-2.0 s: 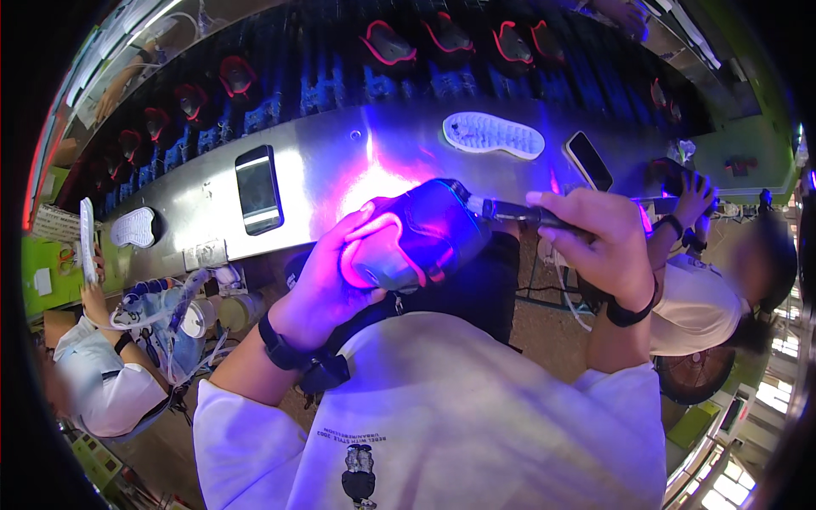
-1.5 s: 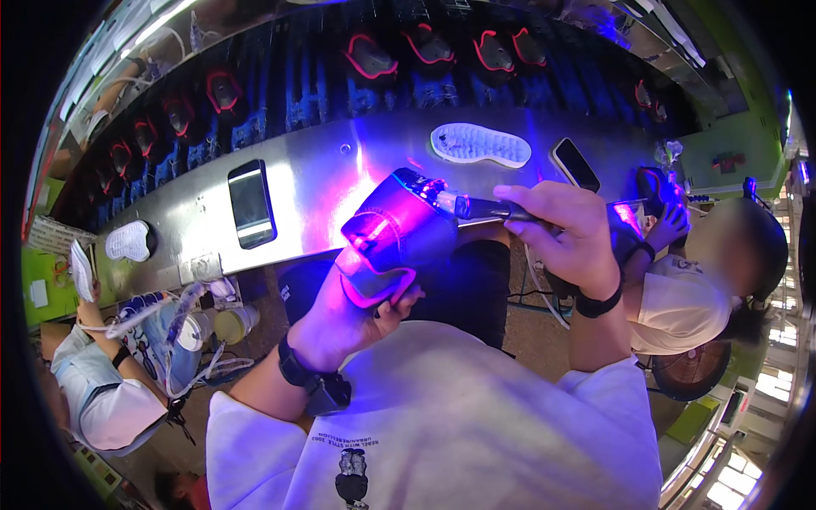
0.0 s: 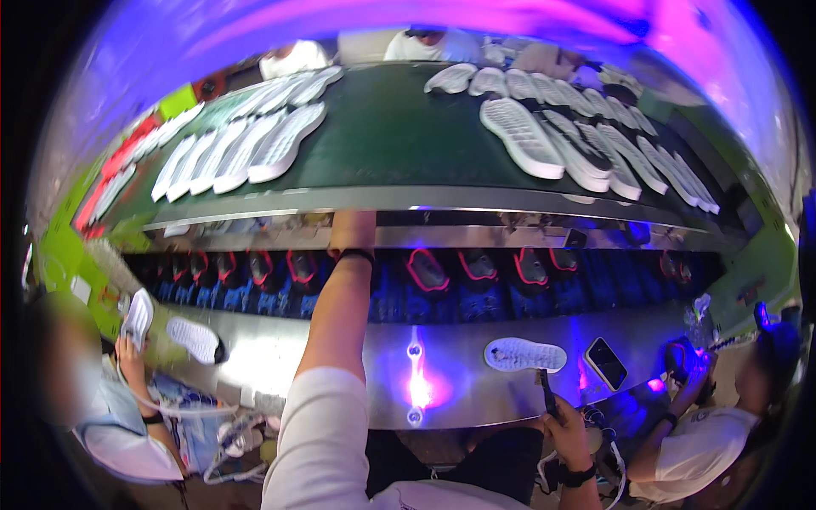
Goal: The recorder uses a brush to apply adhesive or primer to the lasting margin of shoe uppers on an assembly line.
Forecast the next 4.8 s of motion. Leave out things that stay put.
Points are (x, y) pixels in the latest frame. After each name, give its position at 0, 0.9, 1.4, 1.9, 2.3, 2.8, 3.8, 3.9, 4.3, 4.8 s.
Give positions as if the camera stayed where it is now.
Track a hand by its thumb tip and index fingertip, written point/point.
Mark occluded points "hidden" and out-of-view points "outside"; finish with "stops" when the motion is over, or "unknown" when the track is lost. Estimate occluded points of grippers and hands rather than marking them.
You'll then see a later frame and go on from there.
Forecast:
black adhesive brush: (548, 393) (535, 372) (539, 369) (521, 403) (487, 408) (490, 430) (523, 447) (522, 445) (529, 442) (540, 463)
black shoe upper with red trim: (478, 265) (478, 265) (455, 314) (439, 431) (436, 443) (447, 442) (472, 438) (474, 438) (477, 436) (493, 431)
left hand: (379, 227)/(370, 212) (438, 219)/(432, 209) (429, 289)/(437, 283) (453, 455)/(431, 408) (443, 479)/(445, 457) unknown
right hand: (545, 415)/(549, 394) (529, 390)/(538, 368) (534, 386)/(541, 368) (520, 416)/(523, 397) (492, 418)/(491, 400) (491, 440)/(488, 423) (529, 462)/(523, 445) (525, 457)/(520, 439) (534, 456)/(530, 438) (542, 478)/(537, 461)

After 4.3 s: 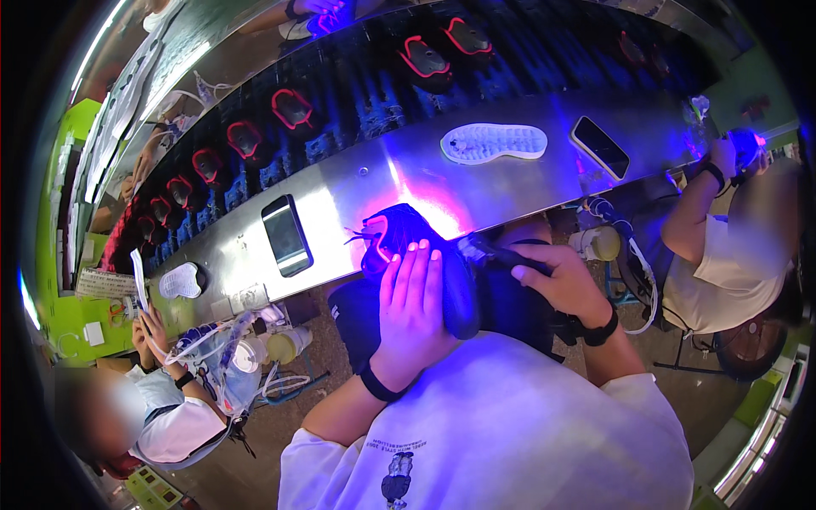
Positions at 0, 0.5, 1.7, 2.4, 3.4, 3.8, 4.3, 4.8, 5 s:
black adhesive brush: (502, 256) (525, 284) (491, 165) (511, 204) (502, 186) (533, 247) (537, 254) (552, 240) (554, 226)
black shoe upper with red trim: (418, 260) (436, 249) (427, 216) (455, 252) (454, 251) (460, 257) (446, 245) (441, 235) (450, 235)
left hand: (466, 303)/(435, 250) (474, 273)/(443, 217) (429, 262)/(398, 186) (469, 272)/(456, 224) (455, 258)/(446, 214) (465, 251)/(455, 220) (436, 227)/(426, 203) (423, 207)/(426, 204) (421, 198)/(441, 210)
right hand: (515, 275)/(503, 251) (532, 306)/(521, 281) (501, 185)/(491, 158) (522, 225)/(510, 197) (510, 207)/(500, 179) (546, 256)/(535, 232) (545, 269)/(535, 247) (564, 259)/(554, 234) (567, 246)/(559, 219)

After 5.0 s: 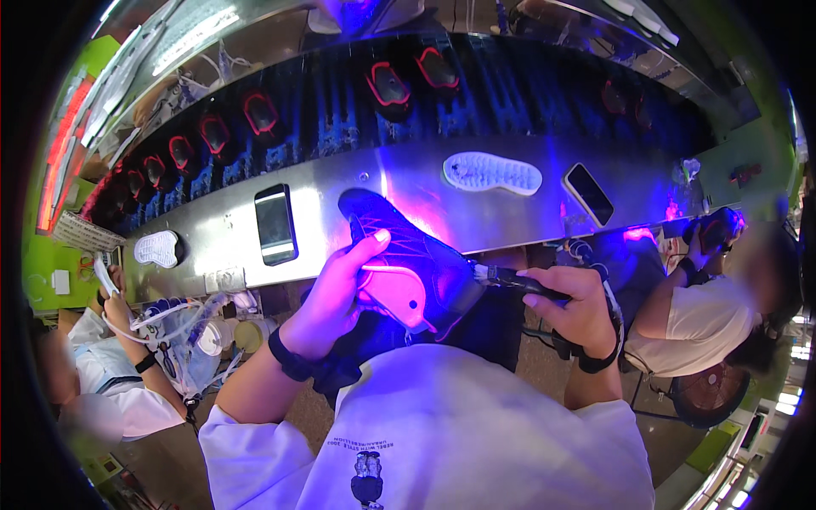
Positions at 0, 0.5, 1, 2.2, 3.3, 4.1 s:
black adhesive brush: (516, 280) (533, 245) (479, 240) (494, 255) (528, 196) (523, 194)
black shoe upper with red trim: (411, 265) (415, 264) (394, 264) (376, 169) hidden hidden
black shoe upper with red trim: (388, 85) (388, 85) (388, 85) (388, 85) (356, 101) (353, 91)
black shoe upper with red trim: (436, 69) (436, 69) (436, 69) (436, 69) (436, 69) (451, 171)
left hand: (381, 232)/(402, 244) (378, 235)/(414, 240) (352, 252)/(404, 263) (374, 170)/(364, 140) (377, 70)/(371, 62) (402, 171)/(392, 136)
right hand: (526, 303)/(523, 275) (542, 265)/(540, 231) (507, 256)/(492, 222) (498, 270)/(498, 249) (522, 215)/(524, 201) (519, 213)/(523, 198)

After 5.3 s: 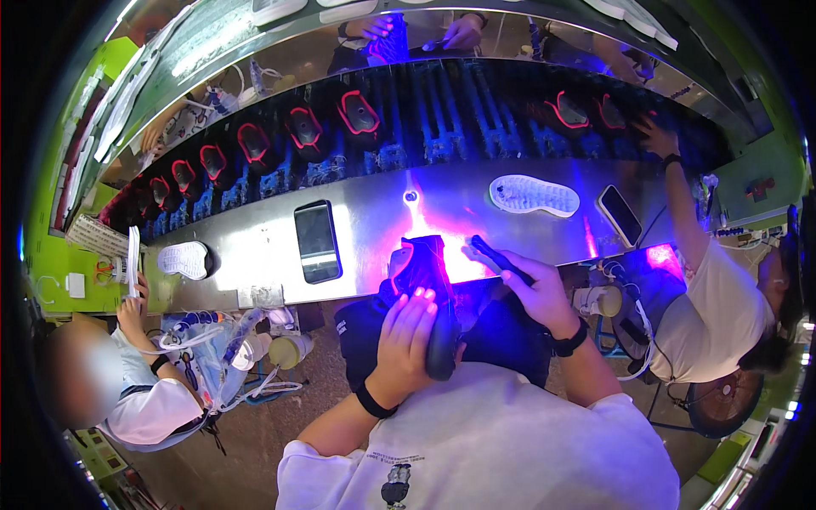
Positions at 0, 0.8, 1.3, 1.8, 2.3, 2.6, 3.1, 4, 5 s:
black adhesive brush: (500, 260) (503, 319) (507, 306) (533, 317) (555, 329) (574, 317) (578, 245) (574, 224) (552, 261)
black shoe upper with red trim: (427, 296) (440, 298) (448, 294) (479, 288) (502, 283) (523, 268) (506, 218) (530, 258) (527, 259)
left hand: (457, 344)/(433, 302) (449, 350)/(457, 328) (456, 344)/(465, 318) (495, 338)/(491, 294) (516, 316)/(516, 265) (536, 298)/(530, 235) (534, 253)/(503, 183) (523, 318)/(509, 241) (515, 262)/(499, 245)
right hand: (503, 277)/(499, 251) (508, 333)/(498, 309) (513, 317)/(501, 297) (536, 336)/(526, 310) (556, 347)/(545, 325) (568, 338)/(570, 309) (583, 267)/(579, 234) (579, 247)/(573, 214) (554, 277)/(545, 256)

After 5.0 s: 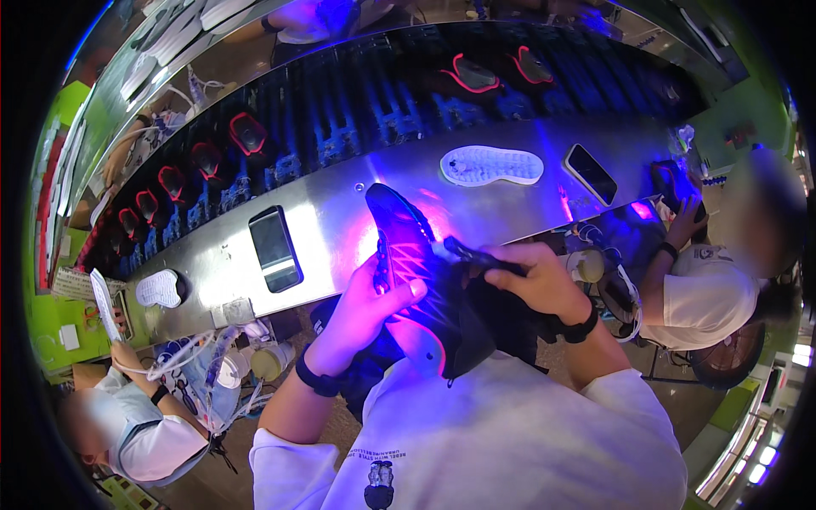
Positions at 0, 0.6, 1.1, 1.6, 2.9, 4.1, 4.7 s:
black adhesive brush: (482, 259) (548, 301) (542, 268) (515, 230) (561, 258) (498, 258) (560, 211)
black shoe upper with red trim: (427, 283) (468, 280) (457, 300) (415, 271) (488, 288) (456, 221) (277, 128)
left hand: (419, 283)/(414, 250) (447, 254)/(432, 230) (399, 245)/(432, 253) (377, 249)/(428, 253) (400, 247)/(429, 243) (420, 258)/(398, 162) (300, 103)/(288, 106)
right hand: (486, 278)/(473, 252) (551, 321)/(543, 296) (555, 284)/(549, 252) (544, 246)/(524, 214) (580, 277)/(574, 241) (492, 272)/(489, 246) (555, 236)/(557, 211)

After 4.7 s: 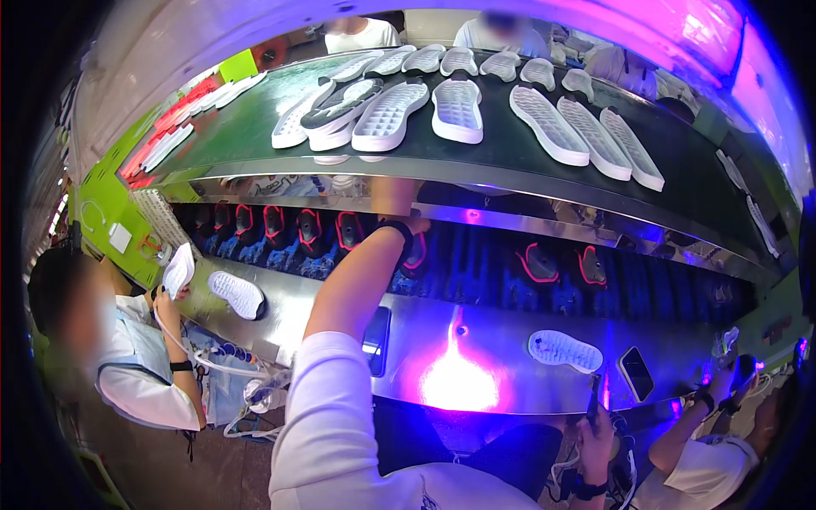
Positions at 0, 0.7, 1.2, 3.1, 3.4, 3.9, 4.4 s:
black adhesive brush: (594, 402) (582, 368) (578, 372) (525, 384) (521, 389) (521, 389) (525, 430)
black shoe upper with red trim: (538, 264) (550, 269) (472, 246) (464, 247) stops
black shoe upper with red trim: (592, 266) (592, 266) (592, 266) (469, 416) (471, 414) (472, 415) (478, 415)
left hand: (427, 224)/(417, 219) (534, 238)/(520, 230) (476, 222)/(470, 211) (478, 462)/(477, 430) (481, 461)/(480, 427) (476, 457)/(485, 430) (471, 451)/(484, 427)
right hand: (581, 421)/(592, 401) (573, 385)/(581, 368) (566, 389)/(578, 372) (526, 399)/(529, 381) (520, 400)/(522, 384) (522, 403)/(522, 386) (524, 442)/(523, 424)

